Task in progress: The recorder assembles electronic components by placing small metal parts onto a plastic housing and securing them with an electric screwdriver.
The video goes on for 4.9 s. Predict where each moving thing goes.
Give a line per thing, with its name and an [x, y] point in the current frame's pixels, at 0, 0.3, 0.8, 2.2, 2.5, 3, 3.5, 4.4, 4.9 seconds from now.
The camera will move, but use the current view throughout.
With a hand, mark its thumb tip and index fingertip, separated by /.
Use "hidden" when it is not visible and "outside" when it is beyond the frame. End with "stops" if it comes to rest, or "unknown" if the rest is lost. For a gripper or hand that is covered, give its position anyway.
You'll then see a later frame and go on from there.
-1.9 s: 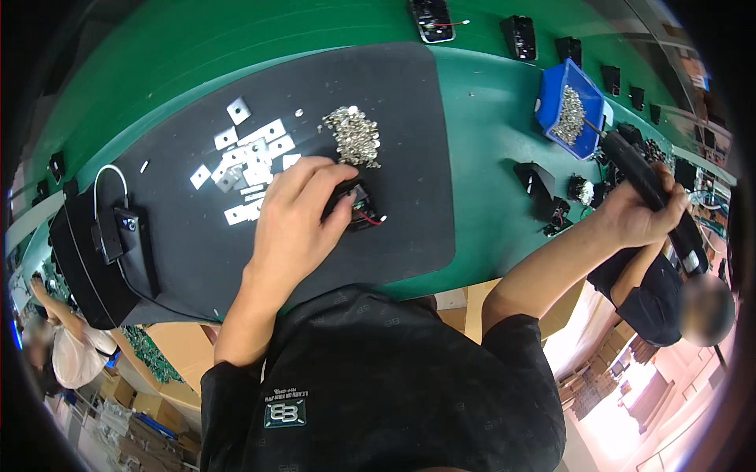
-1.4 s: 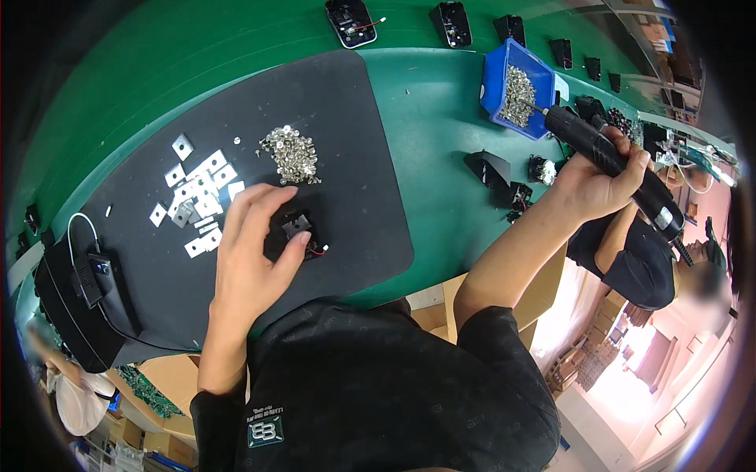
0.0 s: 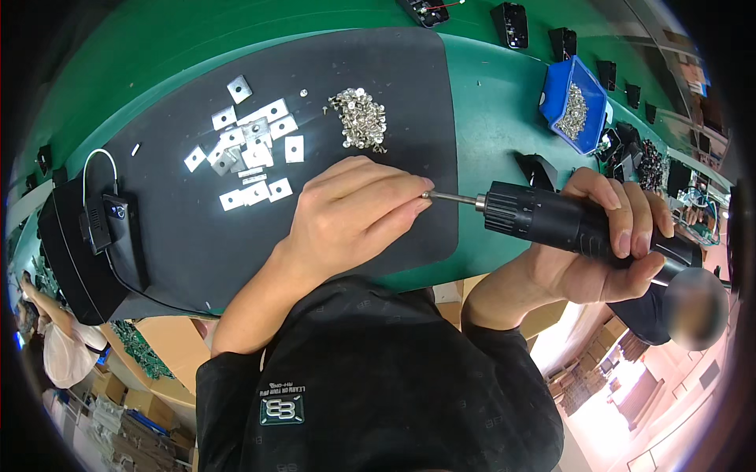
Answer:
black electric screwdriver: [573, 225] [572, 225] [569, 245] [457, 273] [453, 271] [500, 165] [535, 205] [527, 229] [536, 234]
black plastic housing with red wire: hidden hidden hidden [362, 207] [362, 201] [261, 58] [215, 40] stops
black plastic housing with red wire: [425, 11] [425, 11] [425, 11] [425, 11] [425, 11] [425, 11] [425, 11] [425, 11] [312, 18]
square metal plate with hole: hidden hidden hidden hidden hidden [255, 47] [214, 40] stops
square metal plate with hole: hidden hidden hidden hidden hidden hidden [250, 135] [279, 134] [327, 3]
small silver screw: hidden hidden hidden hidden hidden hidden [386, 159] [404, 157] [424, 166]
left hand: [415, 199]/[420, 186] [415, 197]/[420, 185] [411, 203]/[415, 188] [363, 236]/[367, 173] [362, 232]/[368, 167] [263, 95]/[246, 18] [257, 185]/[250, 155] [260, 149]/[255, 136] outside
right hand: [658, 278]/[669, 237] [659, 275]/[670, 229] [629, 350]/[663, 263] [437, 331]/[487, 291] [426, 321]/[476, 287] [523, 210]/[548, 135] [580, 259]/[609, 195] [519, 277]/[552, 233] [516, 282]/[547, 240]

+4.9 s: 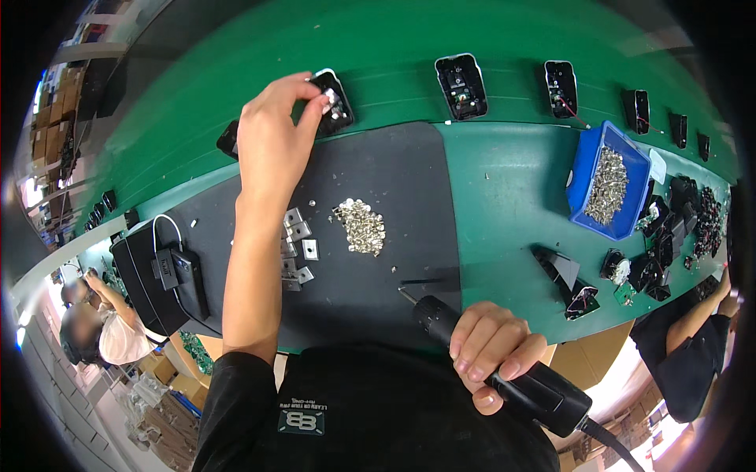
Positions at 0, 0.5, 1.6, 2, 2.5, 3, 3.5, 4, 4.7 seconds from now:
black electric screwdriver: [499, 361] [499, 367] [475, 405] [463, 401] [466, 399] [453, 397] [469, 397] [459, 401] [458, 409]
black plastic housing with red wire: [330, 101] [317, 205] [349, 301] stops
square metal plate with hole: [328, 99] [329, 193] hidden hidden hidden hidden hidden hidden hidden
small silver screw: [400, 288] [400, 298] [359, 340] [351, 339] hidden hidden hidden hidden hidden
left hand: [321, 97]/[311, 87] [312, 191]/[310, 164] [383, 343]/[373, 315] [377, 338]/[361, 324] [381, 343]/[364, 325] [384, 330]/[362, 323] [384, 340]/[364, 329] [380, 338]/[365, 323] [385, 342]/[371, 321]
right hand: [464, 398]/[504, 371] [476, 405]/[513, 379] outside/[540, 446] [486, 467]/[524, 441] [490, 464]/[528, 437] [463, 459]/[517, 434] [487, 464]/[531, 439] [480, 463]/[517, 441] [471, 470]/[503, 460]

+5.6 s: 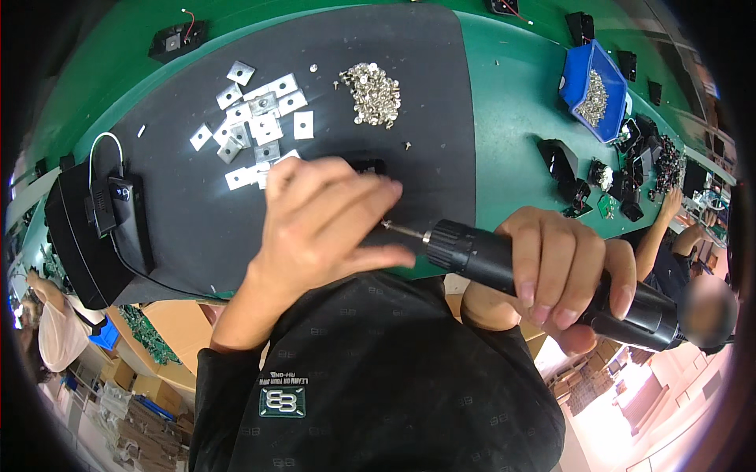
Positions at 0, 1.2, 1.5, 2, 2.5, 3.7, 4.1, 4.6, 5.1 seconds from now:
black electric screwdriver: [549, 280] [514, 238] [510, 238] [553, 175] [561, 191] [577, 223] [559, 206] [572, 206] [561, 214]
black plastic housing with red wire: [367, 170] [375, 182] [374, 184] [285, 11] [252, 2] stops
black plastic housing with red wire: outside outside outside outside outside outside outside [353, 72] [359, 197]
square metal plate with hole: hidden [377, 167] [379, 168] [279, 1] [246, 1] stops
square metal plate with hole: hidden hidden hidden hidden [261, 104] outside outside hidden hidden
small silver screw: [386, 224] [374, 164] hidden hidden hidden hidden hidden hidden hidden
small silver screw: hidden hidden hidden hidden [411, 146] [440, 164] [417, 175] [437, 166] [414, 167]
left hand: [394, 247]/[382, 205] [368, 214]/[382, 147] [362, 217]/[383, 150] [298, 43]/outside [258, 124]/[250, 98] outside outside [376, 208]/[367, 199] [338, 207]/[327, 199]
right hand: [575, 354]/[620, 313] [489, 277]/[563, 235] [483, 295]/[539, 255] [568, 186]/[606, 130] [576, 213]/[604, 168] [568, 258]/[594, 213] [570, 221]/[595, 183] [589, 214]/[611, 178] [578, 235]/[610, 190]

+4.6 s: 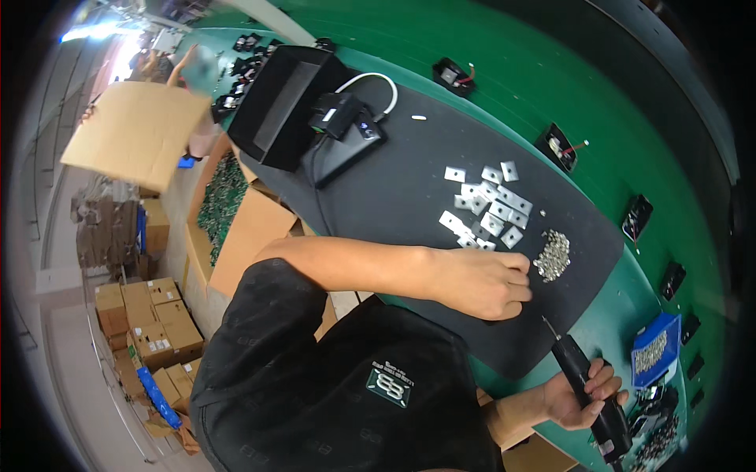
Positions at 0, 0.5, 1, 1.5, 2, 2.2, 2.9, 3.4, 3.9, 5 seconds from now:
black electric screwdriver: [589, 395] [585, 389] [586, 387] [580, 399] [565, 412] [566, 409] [576, 375] [568, 375] [574, 371] [625, 275]
black plastic housing with red wire: [555, 231] [496, 296] [502, 291] [510, 288] [519, 286] [519, 286] [510, 298] [512, 300] [511, 301] [567, 165]
square metal plate with hole: hidden hidden hidden hidden [519, 286] [519, 286] [514, 290] [515, 295] [515, 295] [563, 156]
small silver screw: [543, 317] [541, 307] [544, 307] [530, 314] [512, 328] [512, 324] [536, 289] [534, 289] hidden hidden
left hand: [497, 310]/[498, 300] [480, 289]/[484, 281] [498, 284]/[517, 274] [503, 318]/[523, 298] [495, 333]/[504, 319] [495, 332]/[501, 315] [483, 309]/[528, 273] [484, 310]/[530, 278] [491, 313]/[528, 280] [487, 230]/[497, 213]
right hand: [595, 405]/[622, 394] [585, 405]/[617, 394] [579, 409]/[616, 394] [581, 434]/[613, 421] [561, 459]/[600, 449] [560, 453]/[598, 443] [567, 402]/[606, 388] [550, 395]/[586, 394] [554, 396]/[588, 393] [616, 247]/[654, 239]

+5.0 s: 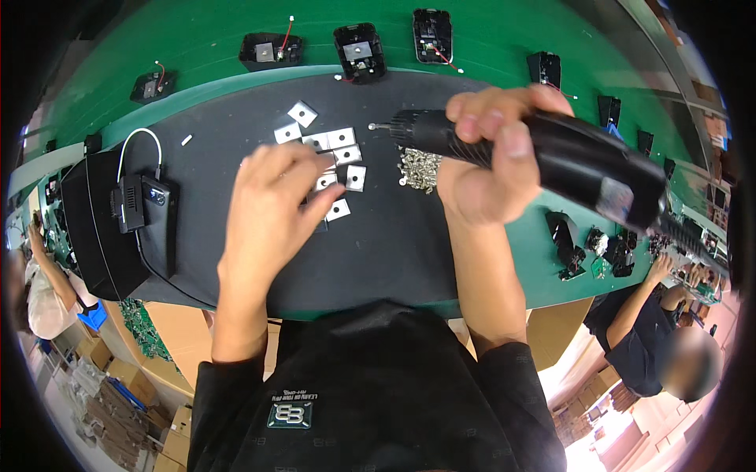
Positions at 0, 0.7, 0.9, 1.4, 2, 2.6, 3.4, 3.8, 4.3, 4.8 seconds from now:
black electric screwdriver: [532, 153] [556, 285] [556, 305] [569, 304] [566, 305] [559, 350] [550, 354] [547, 352] [556, 352] [540, 356]
black plastic housing with red wire: [432, 37] [432, 37] [420, 33] [462, 123] [428, 195] [401, 248] stops
square metal plate with hole: [325, 163] [400, 56] [413, 29] hidden hidden [400, 238] stops
small silver screw: [373, 126] [447, 243] [458, 269] [451, 265] [444, 260] [435, 307] [424, 308] [421, 302] [419, 292] [417, 301]
left hand: [331, 191]/[327, 168] [389, 72]/[377, 62] [408, 30]/[389, 19] [423, 120]/[445, 88] [435, 281]/[438, 234] [439, 311]/[454, 300] [413, 309]/[446, 308] [404, 309]/[447, 303] [399, 287]/[446, 284] [395, 303]/[437, 297]
right hand: [497, 126]/[549, 82] [562, 308]/[582, 266] [553, 328]/[570, 289] [570, 332]/[586, 294] [609, 355]/[634, 309] [610, 396]/[641, 354] [593, 412]/[620, 389] [582, 409]/[614, 386] [593, 414]/[621, 393] [573, 419]/[603, 399]

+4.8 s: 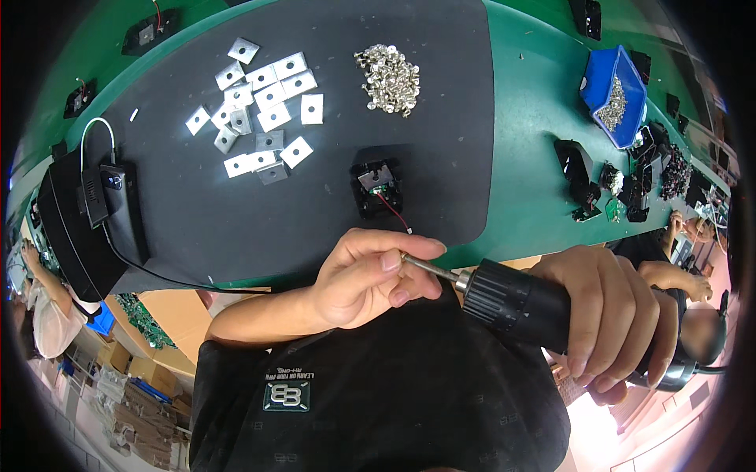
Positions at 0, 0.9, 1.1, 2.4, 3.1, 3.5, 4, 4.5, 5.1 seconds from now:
black electric screwdriver: [567, 321] [568, 307] [578, 284] [517, 248] [569, 245] [543, 261] [552, 172] [579, 195] [600, 209]
black plastic housing with red wire: [377, 189] [377, 189] [377, 189] [379, 185] [332, 33] outside outside outside hidden
square metal plate with hole: [376, 178] [376, 178] [376, 178] hidden [326, 23] outside hidden hidden hidden
square metal plate with hole: hidden hidden hidden hidden hidden hidden [247, 101] [249, 111] outside
small silver screw: [403, 255] [407, 264] [412, 212] hidden hidden hidden hidden hidden hidden
small silver screw: hidden hidden hidden hidden hidden hidden [382, 116] [415, 130] [451, 145]
left hand: [380, 259]/[432, 247] [406, 280]/[445, 264] [385, 288]/[375, 240] [392, 222]/[398, 157] [319, 85]/outside outside [255, 132]/[242, 95] [252, 115]/[235, 111] outside
right hand: [606, 403]/[643, 381] [606, 385]/[641, 371] [614, 361]/[668, 320] [513, 292]/[549, 259] [564, 327]/[609, 221] [513, 323]/[561, 256] [576, 210]/[621, 119] [618, 253]/[656, 175] [604, 258]/[619, 191]

